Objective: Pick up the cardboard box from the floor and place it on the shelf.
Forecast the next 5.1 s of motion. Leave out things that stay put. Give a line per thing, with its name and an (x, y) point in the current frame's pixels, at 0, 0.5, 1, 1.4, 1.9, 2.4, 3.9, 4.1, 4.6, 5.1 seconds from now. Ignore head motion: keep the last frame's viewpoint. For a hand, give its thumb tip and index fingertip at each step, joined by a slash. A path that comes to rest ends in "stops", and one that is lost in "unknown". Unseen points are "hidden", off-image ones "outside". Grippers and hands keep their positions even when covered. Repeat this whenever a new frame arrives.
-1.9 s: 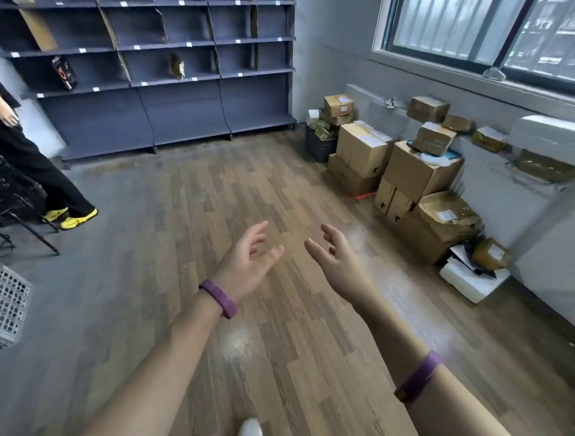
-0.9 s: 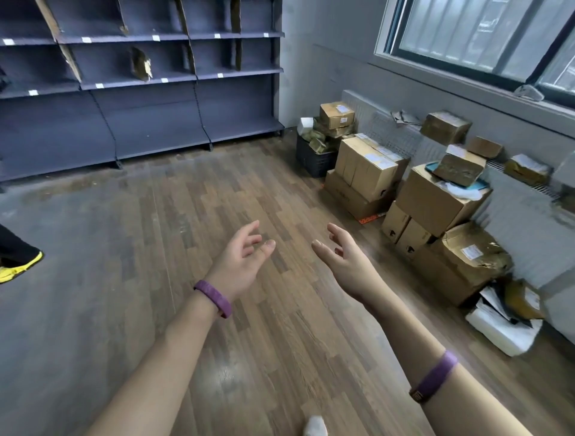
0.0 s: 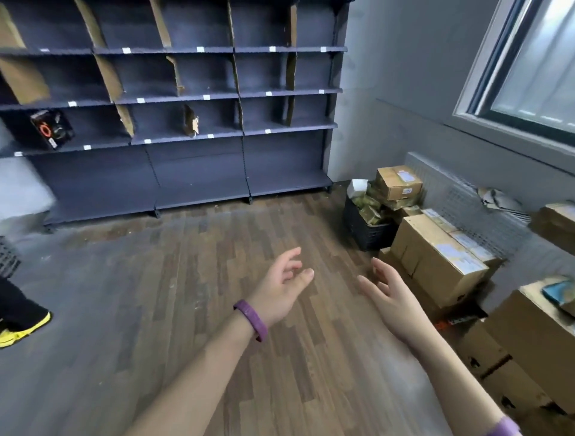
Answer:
plain brown cardboard box with white label: (399, 182) (399, 182) (399, 182) (399, 182) (399, 182) (399, 182) (400, 169) (402, 151) (392, 107) (357, 93)
left hand: (308, 269)/(300, 245) (304, 172)/(300, 165) (320, 163)/(318, 156) (340, 134)/(337, 130) (355, 129)/(352, 127) (380, 127)/(382, 128) (393, 160)/(398, 154) (392, 143)/(396, 135) (378, 108)/(376, 93) (345, 98)/(340, 82)
right hand: (356, 274)/(370, 252) (334, 180)/(346, 175) (342, 166)/(353, 162) (357, 141)/(366, 141) (369, 137)/(378, 137) (388, 140)/(399, 142) (400, 166)/(417, 165) (404, 150)/(420, 146) (398, 112)/(411, 100) (367, 97)/(375, 83)

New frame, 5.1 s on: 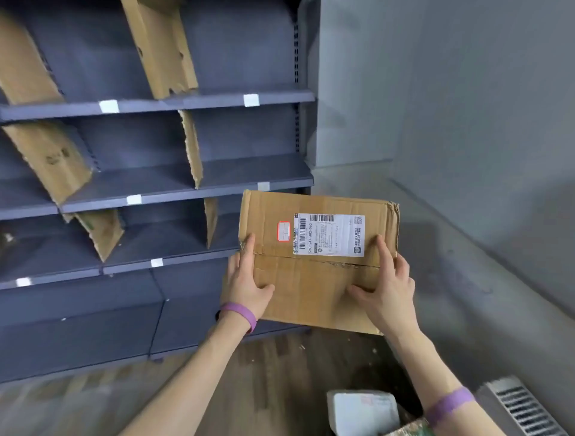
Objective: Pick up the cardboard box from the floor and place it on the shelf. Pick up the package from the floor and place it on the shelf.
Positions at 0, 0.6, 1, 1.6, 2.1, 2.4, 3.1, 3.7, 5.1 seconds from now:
plain brown cardboard box with white label: (316, 261) (215, 262) (160, 256) (142, 236) (136, 236) (111, 206) (126, 182) (120, 172) (127, 169)
left hand: (270, 281)/(250, 231) (167, 286)/(144, 241) (113, 279)/(88, 239) (104, 253)/(87, 223) (97, 248)/(87, 220) (67, 220)/(49, 189) (88, 176)/(93, 173) (79, 198)/(81, 189) (188, 228)/(197, 211)
right hand: (350, 284)/(381, 236) (242, 270)/(262, 227) (183, 260)/(199, 221) (162, 236)/(172, 206) (148, 238)/(163, 209) (127, 211)/(138, 178) (141, 170)/(146, 166) (142, 194)/(139, 184) (215, 246)/(232, 224)

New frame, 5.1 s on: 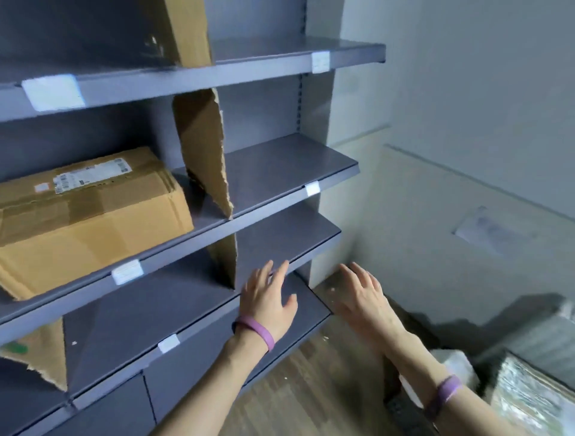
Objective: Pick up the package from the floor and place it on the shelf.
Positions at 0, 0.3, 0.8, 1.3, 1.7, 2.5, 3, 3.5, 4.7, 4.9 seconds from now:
taped cardboard package with green tree print: (535, 398) (535, 398) (535, 398) (535, 398) (566, 425) outside (561, 253) (425, 238) (375, 240) (369, 231)
left hand: (292, 292)/(285, 259) (453, 342)/(442, 302) outside outside (528, 401)/(517, 375) (551, 399)/(547, 355) (523, 281)/(510, 229) (381, 301)/(360, 245) (345, 283)/(310, 248) (337, 273)/(304, 239)
right hand: (337, 301)/(343, 261) (506, 360)/(520, 321) outside outside outside outside outside (475, 257)/(480, 192) (406, 248)/(396, 205) (400, 241)/(391, 200)

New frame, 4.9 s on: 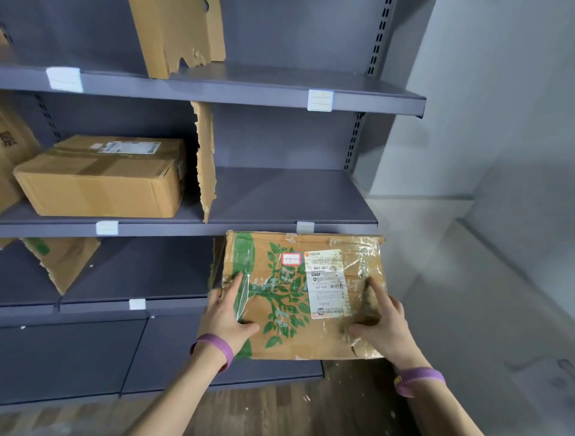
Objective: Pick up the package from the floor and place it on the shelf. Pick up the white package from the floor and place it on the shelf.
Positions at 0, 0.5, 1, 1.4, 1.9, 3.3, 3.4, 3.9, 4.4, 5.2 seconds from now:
taped cardboard package with green tree print: (304, 295) (313, 220) (301, 186) (298, 184) (307, 183) stops
left hand: (255, 320)/(239, 269) (265, 249)/(241, 203) (259, 204)/(238, 170) (264, 191)/(252, 181) (276, 245)/(271, 209) (363, 304)/(369, 275) (380, 332)/(389, 302) outside outside outside
right hand: (349, 328)/(369, 276) (358, 251)/(374, 206) (339, 208)/(349, 183) (338, 198)/(343, 184) (331, 254)/(327, 221) (415, 333)/(431, 304) (439, 375)/(462, 347) outside outside outside

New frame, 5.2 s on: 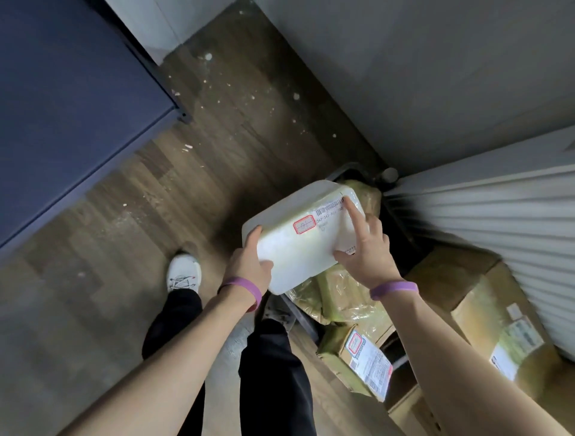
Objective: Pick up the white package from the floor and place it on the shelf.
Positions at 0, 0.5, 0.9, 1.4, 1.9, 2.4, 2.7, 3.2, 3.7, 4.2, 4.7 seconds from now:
white foam package: (302, 236) (164, 120) hidden hidden hidden hidden hidden hidden hidden hidden hidden
left hand: (264, 262)/(257, 225) outside unknown

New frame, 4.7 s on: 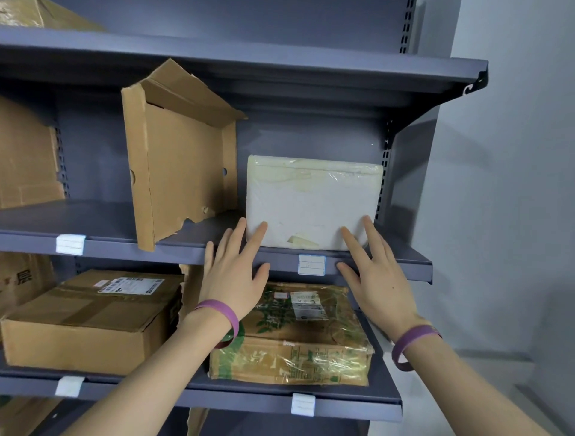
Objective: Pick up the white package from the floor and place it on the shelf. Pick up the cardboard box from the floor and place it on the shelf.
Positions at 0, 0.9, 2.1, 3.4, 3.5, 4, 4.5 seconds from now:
left hand: (265, 258)/(261, 220) outside unknown
right hand: (341, 262)/(346, 229) outside unknown

